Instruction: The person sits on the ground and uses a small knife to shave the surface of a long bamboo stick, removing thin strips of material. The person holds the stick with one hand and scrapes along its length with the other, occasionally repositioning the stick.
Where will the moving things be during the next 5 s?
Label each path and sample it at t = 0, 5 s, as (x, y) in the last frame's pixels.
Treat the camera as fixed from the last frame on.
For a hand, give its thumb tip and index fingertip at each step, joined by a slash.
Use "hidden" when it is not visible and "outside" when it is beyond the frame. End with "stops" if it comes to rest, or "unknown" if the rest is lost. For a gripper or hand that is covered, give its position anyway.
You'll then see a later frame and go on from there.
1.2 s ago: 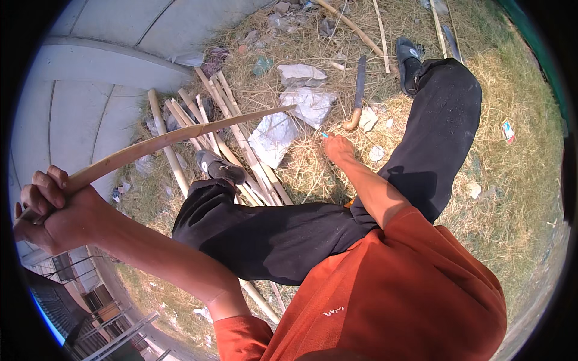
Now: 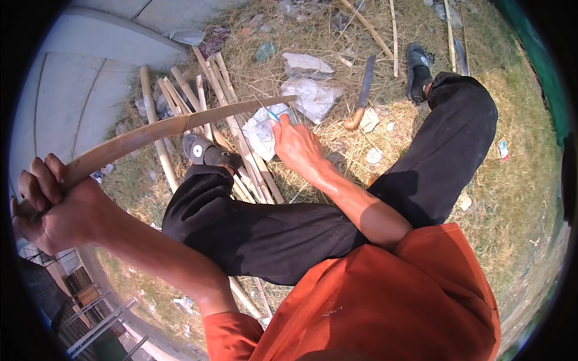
small knife with blue handle: (271, 114) (322, 110)
right hand: (269, 126)/(279, 129) (323, 112)/(325, 118)

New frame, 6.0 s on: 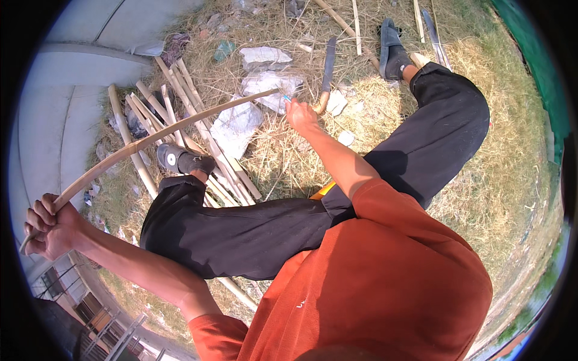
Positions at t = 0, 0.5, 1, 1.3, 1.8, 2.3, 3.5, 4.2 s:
long tapered bamboo strip: (140, 144) (140, 147) (124, 155) (115, 158) (103, 175) (110, 175) (115, 168) (118, 170)
small knife with blue handle: (287, 97) (286, 96) (281, 94) (162, 134) (188, 132) (183, 145) (216, 116) (235, 113)
right hand: (286, 100)/(292, 106) (287, 100)/(295, 104) (280, 101)/(289, 102) (176, 148)/(180, 138) (195, 146)/(201, 139) (196, 159)/(200, 148) (225, 128)/(231, 125) (238, 126)/(243, 123)

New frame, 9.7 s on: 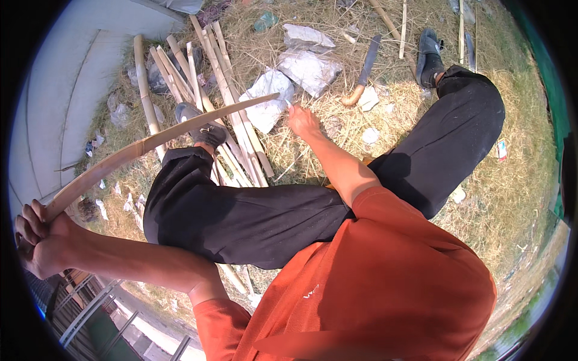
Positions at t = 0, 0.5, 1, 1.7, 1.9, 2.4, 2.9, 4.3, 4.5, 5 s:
long tapered bamboo strip: (144, 145) (142, 152) (135, 155) (63, 226) (74, 228) (70, 219) (79, 238) (99, 165) (98, 164) (118, 157)
small knife with blue handle: (288, 103) (277, 103) (288, 104) (141, 171) (121, 210) (122, 188) (212, 143) (264, 96) (191, 123) (210, 133)
right hand: (289, 107)/(291, 115) (286, 108)/(290, 114) (292, 105)/(297, 112) (151, 197)/(182, 192) (150, 230)/(176, 218) (147, 210)/(174, 199) (230, 162)/(244, 151) (280, 116)/(292, 134) (212, 141)/(231, 156) (225, 150)/(238, 152)

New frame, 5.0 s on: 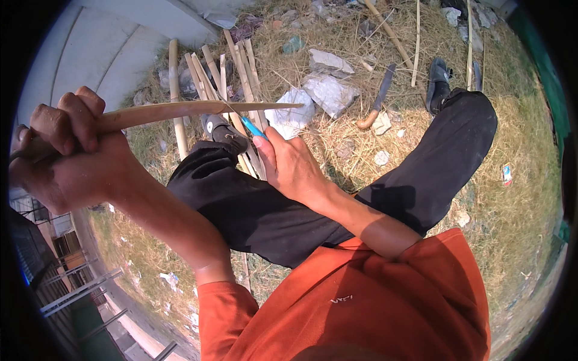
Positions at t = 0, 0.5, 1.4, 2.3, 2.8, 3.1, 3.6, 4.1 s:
long tapered bamboo strip: (185, 108) (186, 110) (192, 109) (191, 110) (190, 110) (184, 115) (181, 123) (180, 129)
small knife with blue handle: (247, 124) (243, 118) (283, 113) (290, 114) (302, 115) (294, 111) (301, 110) (300, 113)
right hand: (259, 139)/(268, 144) (257, 135)/(267, 146) (289, 123)/(294, 133) (293, 124)/(298, 133) (302, 120)/(304, 130) (295, 116)/(298, 125) (301, 113)/(304, 126) (305, 120)/(308, 126)

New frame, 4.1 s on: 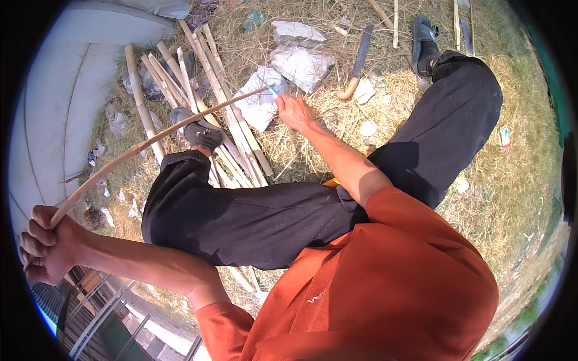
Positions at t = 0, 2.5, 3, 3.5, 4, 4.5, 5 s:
long tapered bamboo strip: (140, 147) hidden (146, 146) (142, 136) (140, 138) (138, 140) (129, 134)
small knife with blue handle: (272, 91) (278, 100) (282, 101) (279, 90) (283, 84) (287, 86) (273, 74)
right hand: (278, 97)/(284, 103) (280, 104)/(286, 109) (287, 104)/(290, 110) (283, 95)/(288, 103) (287, 91)/(293, 101) (288, 90)/(292, 99) (272, 81)/(277, 94)

